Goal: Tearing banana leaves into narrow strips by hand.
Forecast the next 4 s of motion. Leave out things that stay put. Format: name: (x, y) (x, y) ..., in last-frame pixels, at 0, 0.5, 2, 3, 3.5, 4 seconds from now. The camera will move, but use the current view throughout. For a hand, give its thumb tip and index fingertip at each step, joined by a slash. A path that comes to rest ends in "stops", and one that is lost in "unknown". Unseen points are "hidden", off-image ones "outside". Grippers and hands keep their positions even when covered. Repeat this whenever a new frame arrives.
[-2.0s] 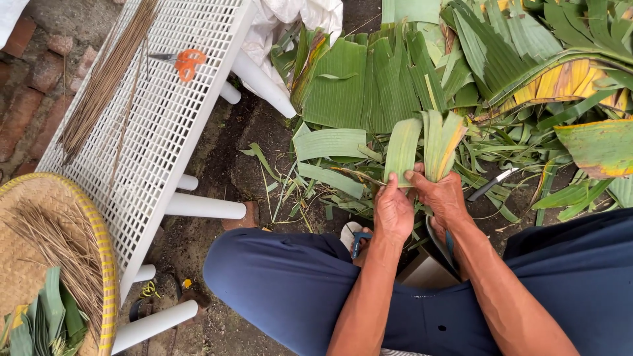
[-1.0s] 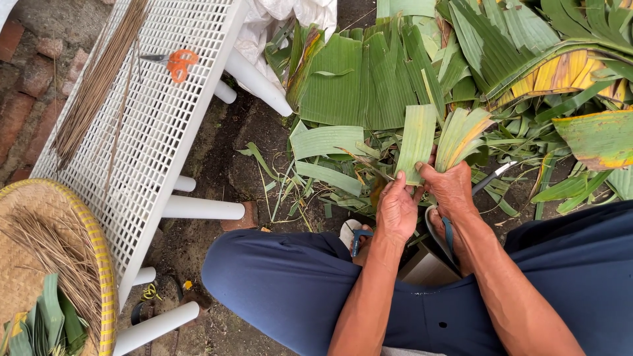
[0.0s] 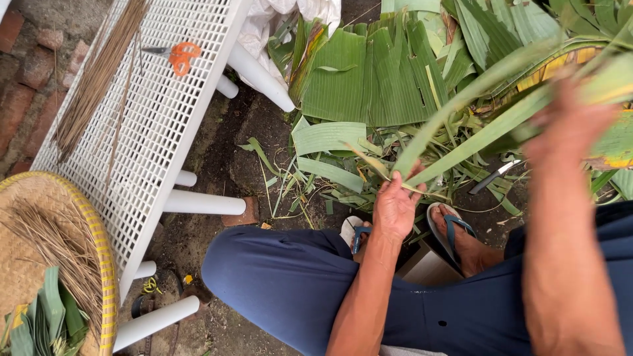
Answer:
green and yellow banana leaf piece: (413, 153) (402, 150) (415, 140) (416, 142) (427, 152) (382, 160)
bundle of banana leaf strips: (605, 84) (478, 142) (463, 128) (455, 132) (470, 127) (607, 138)
left hand: (398, 172)/(402, 169) (389, 168)/(396, 164) (409, 170)/(412, 168) (410, 168)/(405, 163) (417, 171)/(421, 175) (379, 163)/(394, 160)
right hand: (556, 75)/(575, 70) (443, 146)/(441, 154) (424, 161)/(439, 154) (421, 164)/(432, 156) (425, 149)/(437, 149) outside

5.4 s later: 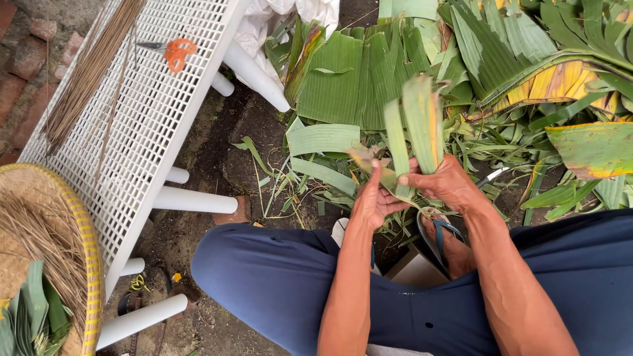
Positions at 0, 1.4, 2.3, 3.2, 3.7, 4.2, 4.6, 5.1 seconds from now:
green and yellow banana leaf piece: (381, 166) (337, 149) (365, 133) (395, 139) (397, 138) (394, 139) (398, 141) (381, 141)
bundle of banana leaf strips: (425, 129) (434, 100) (427, 124) (448, 126) (451, 125) (444, 127) (446, 128) (567, 94)
left hand: (375, 160)/(396, 177) (342, 177)/(331, 195) (363, 158)/(360, 148) (388, 167)/(386, 162) (389, 170)/(383, 163) (391, 170)/(384, 163) (393, 170)/(387, 162) (371, 166)/(378, 156)
right hand: (405, 181)/(409, 173) (414, 109)/(414, 105) (402, 155)/(403, 155) (409, 154)/(418, 144) (410, 155)/(420, 147) (411, 160)/(421, 155) (407, 156)/(415, 156) (588, 58)/(583, 88)

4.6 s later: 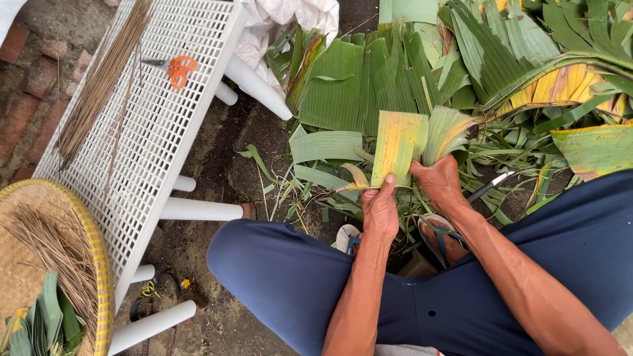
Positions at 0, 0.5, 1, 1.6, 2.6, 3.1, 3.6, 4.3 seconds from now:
green and yellow banana leaf piece: (398, 148) (380, 150) (368, 151) (363, 163) (377, 154) (384, 150) (386, 151) (388, 147)
bundle of banana leaf strips: (445, 135) (565, 101) (441, 130) (497, 116) (421, 137) (426, 134) (427, 132) (431, 130)
left hand: (393, 178)/(387, 169) (371, 175)/(378, 164) (363, 172)/(361, 165) (359, 177)/(363, 185) (372, 175)/(374, 172) (377, 173)/(380, 172) (377, 177)/(380, 179) (378, 175)/(380, 167)
right hand: (407, 164)/(416, 163) (586, 66)/(582, 95) (407, 149)/(417, 148) (477, 105)/(483, 106) (387, 168)/(393, 161) (397, 167)/(402, 162) (397, 166)/(401, 162) (403, 167)/(405, 160)

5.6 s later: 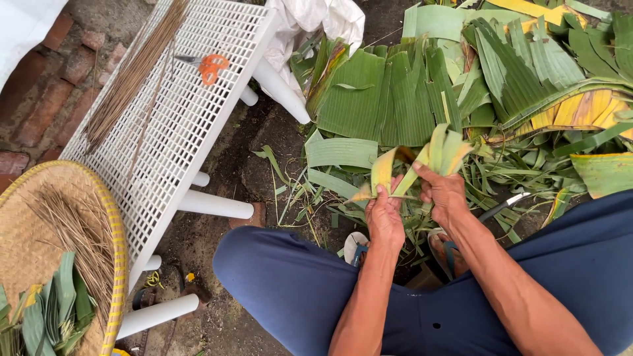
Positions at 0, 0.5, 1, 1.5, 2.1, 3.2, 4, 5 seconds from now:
green and yellow banana leaf piece: (382, 171) (375, 164) (390, 165) (407, 162) (404, 167) (442, 170) (439, 170) (427, 167)
bundle of banana leaf strips: (445, 152) (473, 142) (440, 158) (448, 144) (449, 148) (498, 161) (494, 160) (474, 157)
left hand: (381, 184)/(390, 179) (375, 182)/(387, 177) (390, 182)/(401, 179) (391, 181)/(395, 182) (400, 190)/(393, 181) (432, 200)/(428, 188) (437, 192)/(430, 179) (425, 190)/(412, 169)
right hand: (414, 167)/(423, 167) (453, 153)/(458, 154) (419, 164)/(419, 171) (417, 174)/(420, 169) (418, 172)/(423, 170) (458, 183)/(466, 181) (454, 182)/(460, 180) (439, 184)/(446, 184)

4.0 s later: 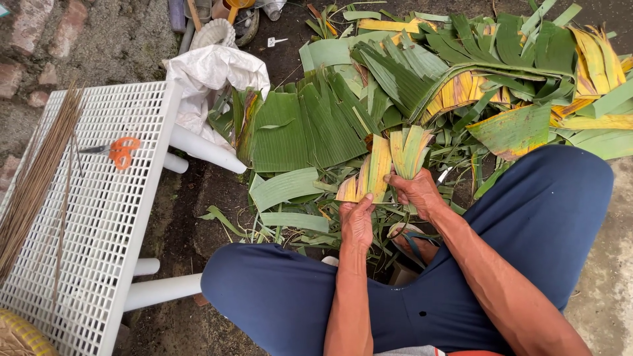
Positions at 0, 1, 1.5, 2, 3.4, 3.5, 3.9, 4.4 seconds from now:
green and yellow banana leaf piece: (372, 175) (361, 176) (358, 178) (355, 179) (325, 195) (332, 194) (338, 196) (331, 197)
bundle of banana leaf strips: (409, 151) (395, 154) (391, 155) (389, 157) (404, 140) (375, 160) (371, 169) (375, 167)
left hand: (377, 194)/(368, 185) (366, 196)/(349, 181) (365, 199)/(347, 187) (360, 197)/(343, 185) (330, 203)/(322, 197) (337, 202)/(330, 198) (344, 206)/(341, 203) (332, 204)/(342, 212)
right hand: (387, 181)/(392, 177) (377, 186)/(382, 184) (374, 186)/(379, 184) (373, 189)/(378, 186) (378, 155)/(387, 156) (356, 179)/(360, 181) (346, 189)/(355, 191) (353, 178)/(362, 186)

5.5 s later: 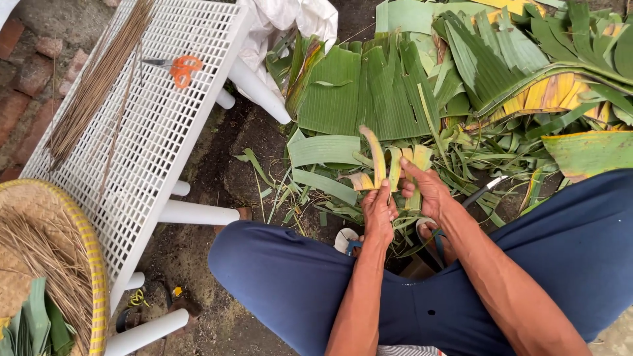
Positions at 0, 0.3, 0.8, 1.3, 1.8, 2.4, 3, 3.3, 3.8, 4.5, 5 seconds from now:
green and yellow banana leaf piece: (379, 166) (381, 170) (365, 173) (376, 160) (392, 167) (387, 173) (363, 174) (363, 167) (383, 157) (409, 156) (385, 153)
bundle of banana leaf strips: (417, 161) (431, 154) (493, 133) (433, 144) (424, 142) (440, 131) (478, 143) (479, 125) (448, 142) (459, 139) (445, 147)
left hand: (386, 178)/(390, 193) (388, 178)/(402, 191) (373, 186)/(387, 180) (386, 183)/(398, 175) (391, 186)/(403, 184) (380, 177)/(411, 188) (379, 177)/(393, 168) (381, 178)/(387, 168) (398, 189)/(392, 165) (414, 182)/(409, 162) (388, 181)/(385, 164)
right hand: (400, 165)/(399, 170) (406, 160)/(414, 163) (476, 121)/(475, 126) (422, 162)/(421, 148) (402, 162)/(406, 158) (408, 158)/(417, 154) (450, 144)/(457, 141) (446, 140)/(453, 137) (425, 152)/(424, 149) (424, 172)/(433, 164) (428, 153)/(424, 160)

